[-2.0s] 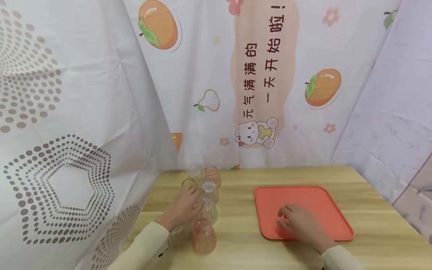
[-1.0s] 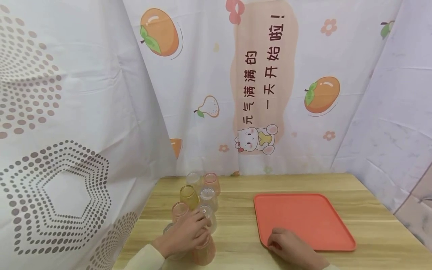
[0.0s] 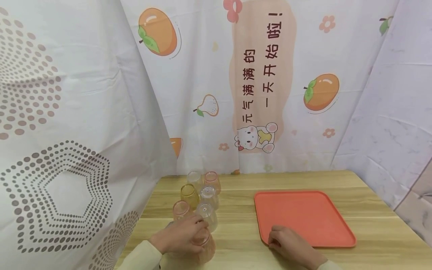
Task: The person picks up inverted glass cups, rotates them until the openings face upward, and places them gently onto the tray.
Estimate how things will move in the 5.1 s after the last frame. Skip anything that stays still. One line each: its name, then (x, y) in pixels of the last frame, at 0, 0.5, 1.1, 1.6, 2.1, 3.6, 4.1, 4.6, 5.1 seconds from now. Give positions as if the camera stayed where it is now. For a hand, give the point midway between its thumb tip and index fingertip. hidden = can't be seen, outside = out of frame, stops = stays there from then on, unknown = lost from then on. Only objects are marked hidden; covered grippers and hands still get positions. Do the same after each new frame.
pink translucent glass cup: (203, 248) (203, 248) (205, 248) (209, 247) (215, 242) (226, 234) (231, 233) (237, 234) (241, 231)
left hand: (204, 241) (202, 243) (203, 246) (206, 244) (212, 239) (222, 231) (228, 228) (233, 230) (237, 227)
right hand: (269, 251) (270, 252) (270, 252) (270, 251) (270, 252) (270, 252) (271, 253) (270, 252) (260, 242)

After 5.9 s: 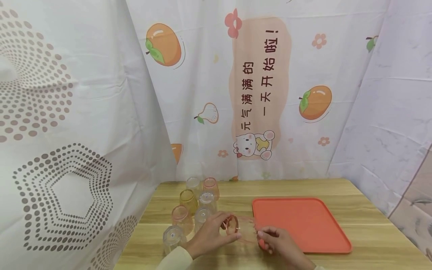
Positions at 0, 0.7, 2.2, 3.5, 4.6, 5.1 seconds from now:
pink translucent glass cup: (242, 229) (246, 230) (270, 216) (295, 213) (315, 208) (318, 205)
left hand: (237, 229) (238, 235) (255, 242) (259, 247) stops
right hand: (256, 235) (259, 231) (278, 220) (303, 217) (322, 214) (324, 210)

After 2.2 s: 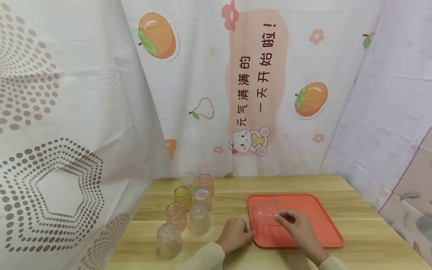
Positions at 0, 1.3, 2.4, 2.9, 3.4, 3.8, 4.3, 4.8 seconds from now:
pink translucent glass cup: (265, 213) (290, 210) (309, 205) (312, 201) (313, 197) (313, 197) (312, 195) (311, 194)
right hand: (274, 217) (298, 213) (317, 211) (318, 207) (318, 205) (317, 203) (316, 202) (315, 200)

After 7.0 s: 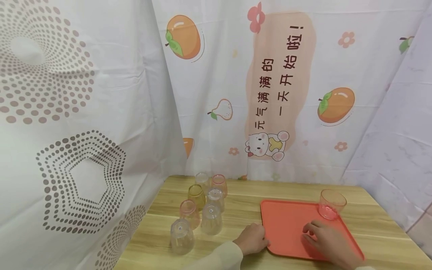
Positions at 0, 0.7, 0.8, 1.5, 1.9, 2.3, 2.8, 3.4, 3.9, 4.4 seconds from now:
left hand: (265, 248) (265, 247) (265, 247) (266, 247) (265, 247) (261, 246) (243, 234) (213, 226) (197, 227) (186, 227)
right hand: (305, 240) (290, 251) (288, 254) (278, 262) (274, 259) stops

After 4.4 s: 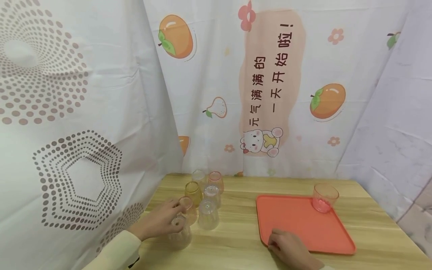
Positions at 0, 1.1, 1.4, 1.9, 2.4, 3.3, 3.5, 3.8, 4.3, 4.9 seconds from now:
clear glass cup: (180, 232) (179, 232) (179, 233) (180, 233) (183, 234) (191, 234) (193, 234) (195, 234) (199, 233) (206, 233)
left hand: (182, 222) (181, 230) (180, 231) (180, 231) (183, 230) (191, 229) (193, 229) (194, 231) (199, 229) (204, 228)

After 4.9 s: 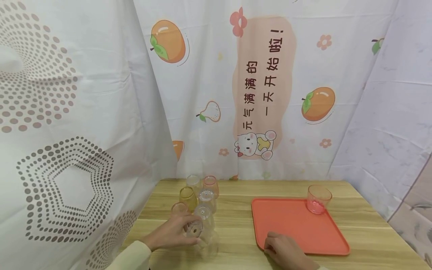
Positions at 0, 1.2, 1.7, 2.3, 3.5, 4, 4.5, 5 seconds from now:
clear glass cup: (202, 238) (217, 236) (224, 232) (234, 228) (241, 229) (245, 230) (252, 230) (257, 228)
left hand: (199, 234) (213, 231) (221, 229) (232, 226) (235, 229) (237, 231) (239, 235) (239, 241)
right hand: (265, 256) (266, 257) (268, 256) (258, 251) (257, 239) (258, 238) (263, 233) (268, 233)

